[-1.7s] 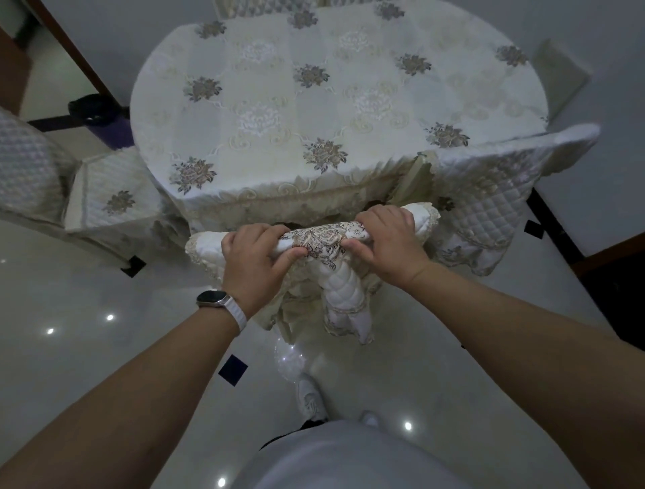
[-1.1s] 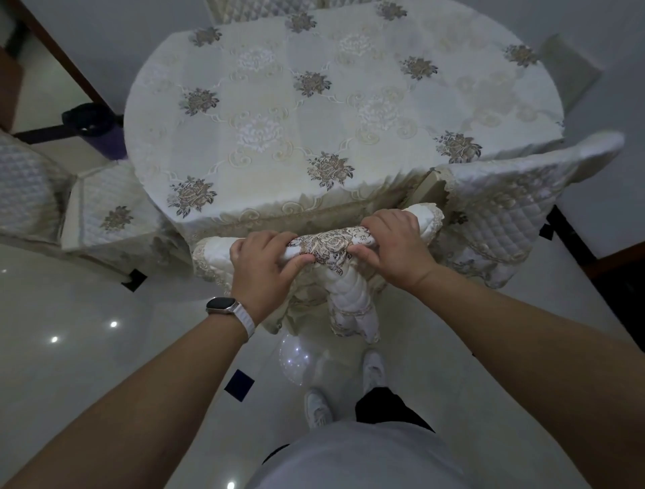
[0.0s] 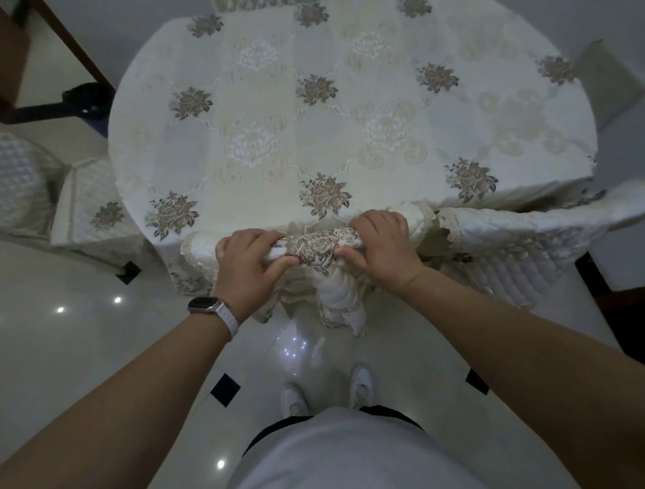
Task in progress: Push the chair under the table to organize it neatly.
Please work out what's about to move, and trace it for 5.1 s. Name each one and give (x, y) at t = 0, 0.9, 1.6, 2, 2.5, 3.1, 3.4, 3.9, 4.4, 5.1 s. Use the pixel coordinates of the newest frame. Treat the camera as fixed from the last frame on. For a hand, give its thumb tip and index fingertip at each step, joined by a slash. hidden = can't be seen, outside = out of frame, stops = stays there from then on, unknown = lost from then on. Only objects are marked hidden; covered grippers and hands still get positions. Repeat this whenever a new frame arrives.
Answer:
dining chair with white quilted cover: (314, 264) (318, 279) (318, 274) (305, 278) stops
left hand: (294, 255)/(282, 238) (308, 274)/(289, 257) (301, 273)/(290, 253) (232, 306)/(221, 276) outside outside outside outside outside outside
right hand: (338, 242)/(356, 227) (345, 261)/(359, 243) (347, 267)/(353, 247) (287, 286)/(287, 253) (51, 378)/(54, 331) outside outside outside outside outside

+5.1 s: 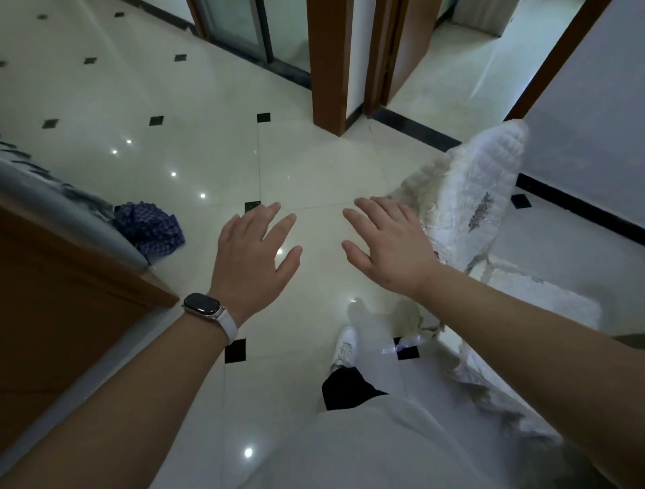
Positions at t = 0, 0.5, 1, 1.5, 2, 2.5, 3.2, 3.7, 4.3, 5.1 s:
dining chair with white quilted cover: (479, 252) (479, 252) (479, 252) (479, 252) (479, 252) (479, 252) (463, 269) (471, 267) (526, 272) (597, 283)
left hand: (292, 246)/(286, 218) (343, 120)/(343, 99) (349, 66)/(358, 54) (369, 41)/(385, 35) (443, 70)/(463, 65) (477, 120)/(497, 126) (475, 140)/(490, 155) (496, 150)/(508, 163) (579, 157)/(583, 170) outside
right hand: (349, 239)/(354, 212) (385, 124)/(394, 107) (386, 82)/(403, 75) (398, 66)/(422, 64) (456, 100)/(478, 106) (469, 146)/(491, 161) (453, 169)/(465, 194) (482, 172)/(482, 205) (565, 189)/(567, 227) outside

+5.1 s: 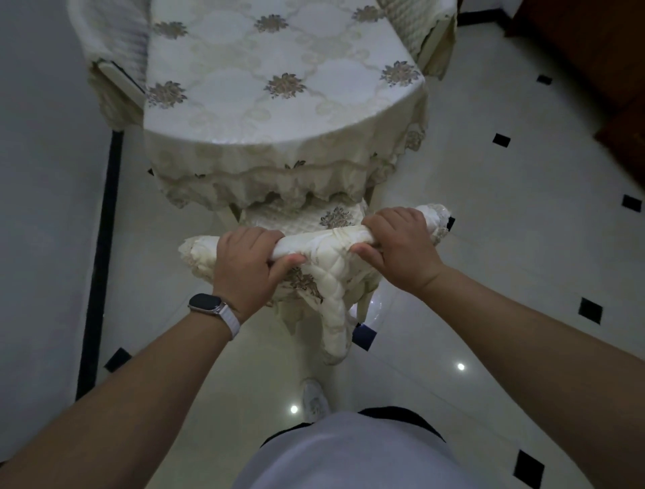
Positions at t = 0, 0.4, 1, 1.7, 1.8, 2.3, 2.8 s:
dining chair with white quilted cover: (317, 257) (313, 240) (332, 201) (327, 202) (328, 200) (328, 209) (328, 221)
left hand: (299, 247)/(276, 241) (295, 225)/(274, 222) (313, 181)/(292, 188) (309, 185)/(291, 192) (310, 184)/(292, 191) (312, 200)/(295, 201) (298, 204)/(291, 190)
right hand: (355, 237)/(370, 225) (347, 218)/(363, 209) (360, 171)/(371, 171) (350, 179)/(360, 177) (350, 178)/(361, 177) (352, 191)/(360, 188) (355, 186)/(357, 171)

